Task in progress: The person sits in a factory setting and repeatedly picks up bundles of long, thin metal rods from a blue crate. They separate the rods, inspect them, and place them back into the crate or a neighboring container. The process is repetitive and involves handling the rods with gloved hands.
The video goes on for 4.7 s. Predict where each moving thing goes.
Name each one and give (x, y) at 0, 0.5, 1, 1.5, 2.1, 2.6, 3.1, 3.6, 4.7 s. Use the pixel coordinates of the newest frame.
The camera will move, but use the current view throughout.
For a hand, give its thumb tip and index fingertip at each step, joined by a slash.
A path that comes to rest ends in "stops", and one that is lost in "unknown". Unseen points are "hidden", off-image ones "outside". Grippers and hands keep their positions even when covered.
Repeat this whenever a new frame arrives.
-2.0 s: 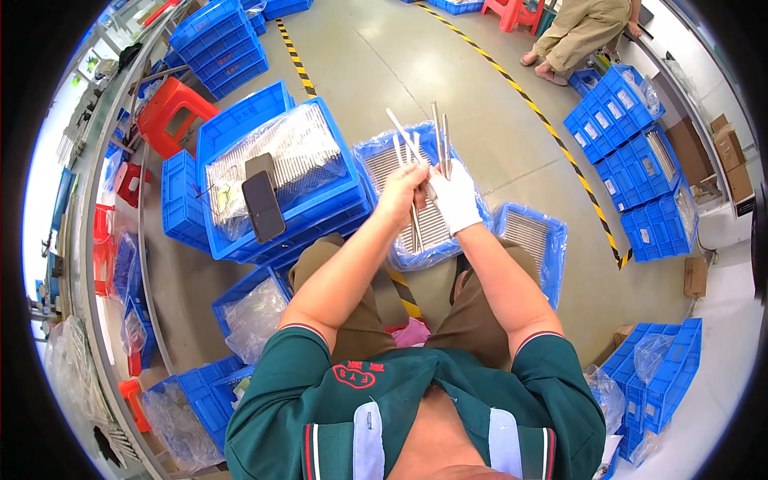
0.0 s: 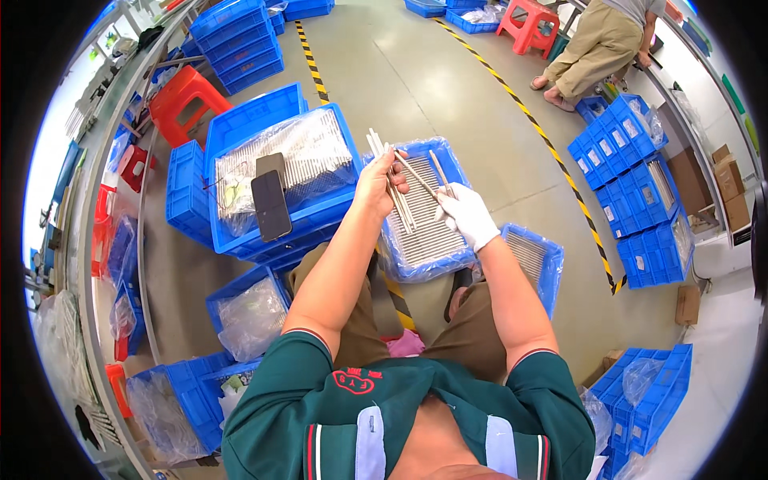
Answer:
bundle of thin metal rods: (396, 186) (410, 197) (423, 202) (434, 213) (425, 205) (409, 194) (387, 180) (413, 196) (408, 197)
left hand: (389, 149)/(400, 157) (424, 170)/(433, 178) (433, 191)/(435, 204) (446, 196)/(448, 209) (431, 183)/(437, 196) (411, 166)/(419, 175) (376, 146)/(389, 154) (418, 165)/(428, 174) (416, 171)/(423, 179)
right hand: (440, 194)/(438, 197) (434, 189)/(430, 179) (446, 171)/(441, 184) (456, 159)/(451, 169) (450, 164)/(447, 175) (449, 167)/(443, 167) (433, 207)/(420, 188) (435, 197)/(436, 171) (427, 196)/(425, 175)

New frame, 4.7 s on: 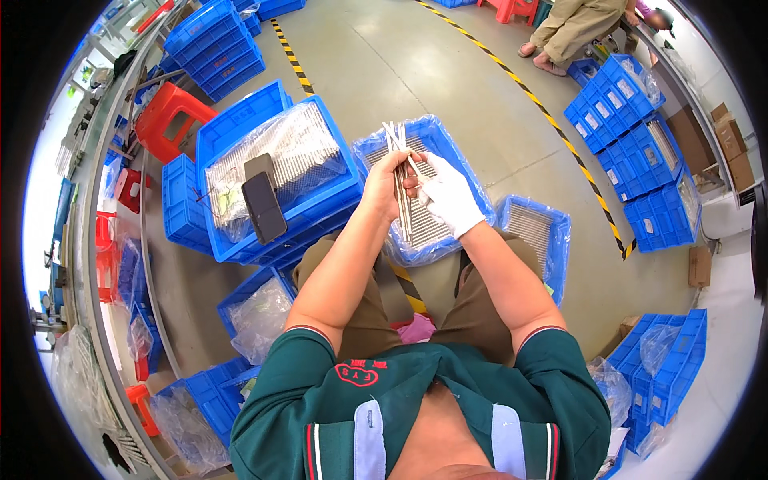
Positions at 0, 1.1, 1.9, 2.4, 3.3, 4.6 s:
bundle of thin metal rods: (401, 180) (406, 177) (423, 193) (428, 190) (423, 177) (430, 195)
left hand: (405, 153)/(414, 160) (421, 151)/(430, 158) (444, 179)/(445, 190) (430, 164)/(440, 176) (424, 152)/(433, 163) (372, 146)/(385, 158)
right hand: (420, 177)/(416, 155) (428, 166)/(418, 171) (430, 145)/(437, 159) (457, 144)/(452, 162) (421, 201)/(415, 205) (458, 205)/(460, 196)

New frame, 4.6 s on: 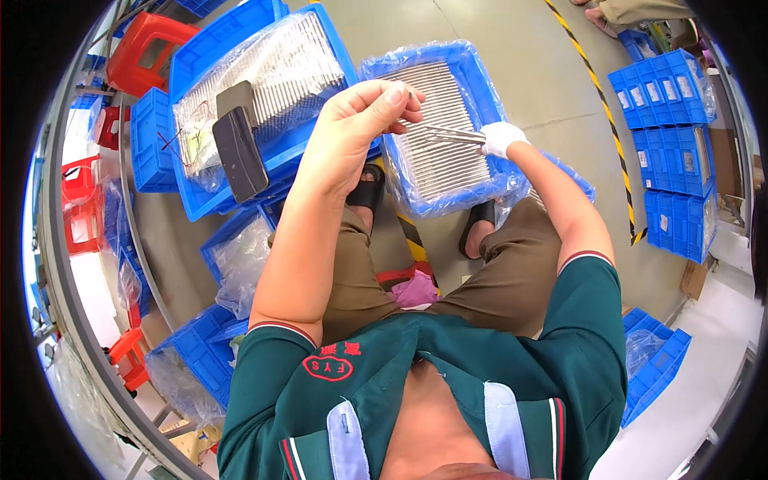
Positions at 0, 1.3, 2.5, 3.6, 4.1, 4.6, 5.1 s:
left hand: (398, 91)/(414, 108) (409, 104)/(419, 125) (415, 107)/(429, 128) (452, 105)/(457, 117) (470, 124)/(474, 138) stops
right hand: (482, 153)/(485, 142) (436, 124)/(435, 126) (457, 108)/(462, 114) (560, 165)/(565, 160) (540, 272)/(539, 268) (539, 266)/(539, 262) (532, 267)/(535, 258)

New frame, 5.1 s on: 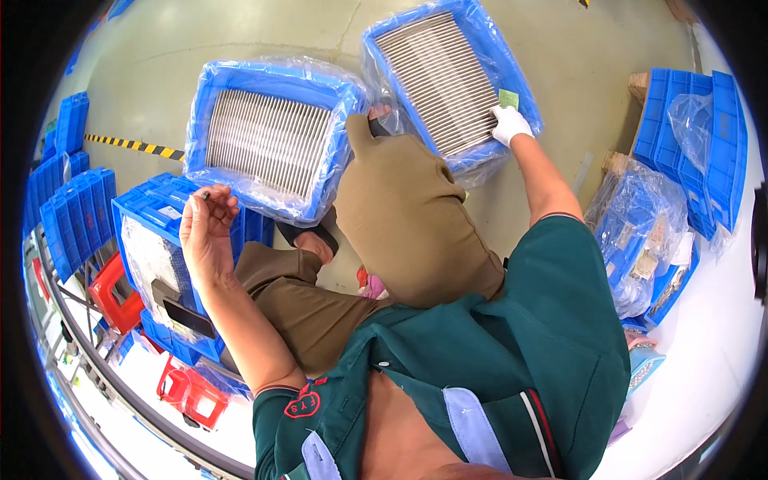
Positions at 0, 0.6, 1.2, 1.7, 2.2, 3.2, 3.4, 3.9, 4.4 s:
bundle of thin metal rods: hidden (465, 137) (469, 137) (483, 118) outside (163, 209) (157, 195) (159, 181) (160, 154)
left hand: (193, 198)/(213, 192) (188, 206)/(208, 199) (192, 209)/(212, 202) (167, 223)/(189, 215) (140, 237)/(160, 229) (132, 253)/(142, 236) (145, 233)/(157, 213) (166, 213)/(186, 199) (180, 208)/(200, 203)
right hand: (498, 125)/(494, 112) (481, 148)/(493, 132) (484, 136)/(484, 131) (493, 137)/(503, 146) (248, 78)/(273, 86) (198, 210)/(210, 198) (194, 202)/(204, 191) (193, 189)/(196, 174) (180, 163)/(193, 156)

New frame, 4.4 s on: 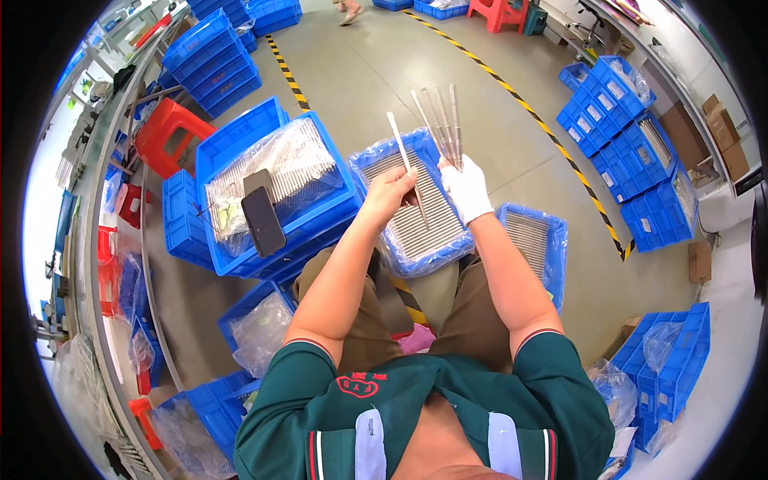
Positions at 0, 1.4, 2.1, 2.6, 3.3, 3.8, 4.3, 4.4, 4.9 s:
bundle of thin metal rods: (442, 146) (423, 148) (414, 164) (424, 163) (451, 178) (434, 191) (434, 189) (434, 188) (403, 175)
left hand: (417, 175)/(422, 187) (422, 183)/(424, 197) (394, 152)/(408, 161) (420, 171)/(427, 183) (447, 197)/(446, 211) (424, 185)/(435, 200) (430, 191)/(441, 203) (430, 191)/(442, 203) (387, 155)/(398, 168)
right hand: (440, 162)/(440, 167) (425, 168)/(428, 171) (426, 180)/(423, 181) (427, 176)/(431, 179) (450, 149)/(451, 157) (430, 168)/(434, 175) (429, 171)/(432, 176) (429, 169)/(431, 173) (435, 173)/(436, 180)

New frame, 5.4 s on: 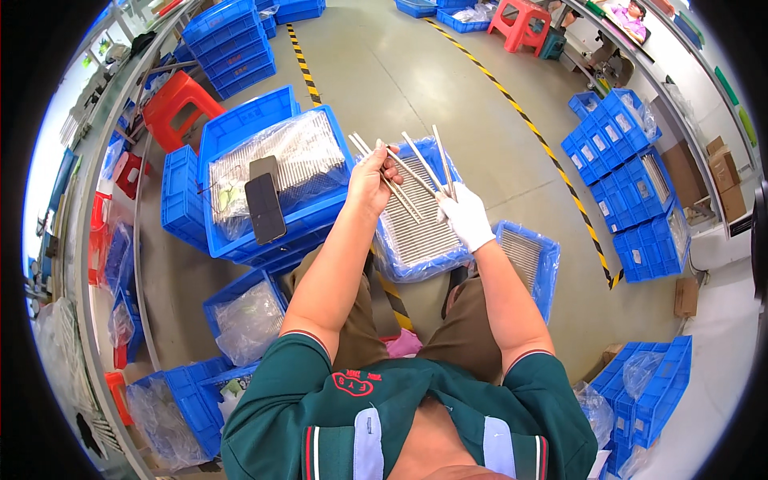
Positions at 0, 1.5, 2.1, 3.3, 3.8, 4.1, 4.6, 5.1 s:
bundle of thin metal rods: (408, 180) (432, 239) (427, 204) (390, 185) (411, 193) (423, 198) (440, 221) (430, 207)
left hand: (380, 143)/(394, 151) (454, 219)/(452, 232) (433, 188)/(439, 203) (381, 144)/(389, 154) (421, 163)/(427, 173) (440, 179)/(443, 189) (460, 219)/(453, 228) (431, 182)/(440, 198)
right hand: (440, 198)/(438, 200) (512, 151)/(504, 160) (433, 174)/(433, 182) (441, 197)/(437, 194) (440, 194)/(439, 181) (441, 187)/(436, 185) (466, 157)/(466, 169) (439, 176)/(440, 185)

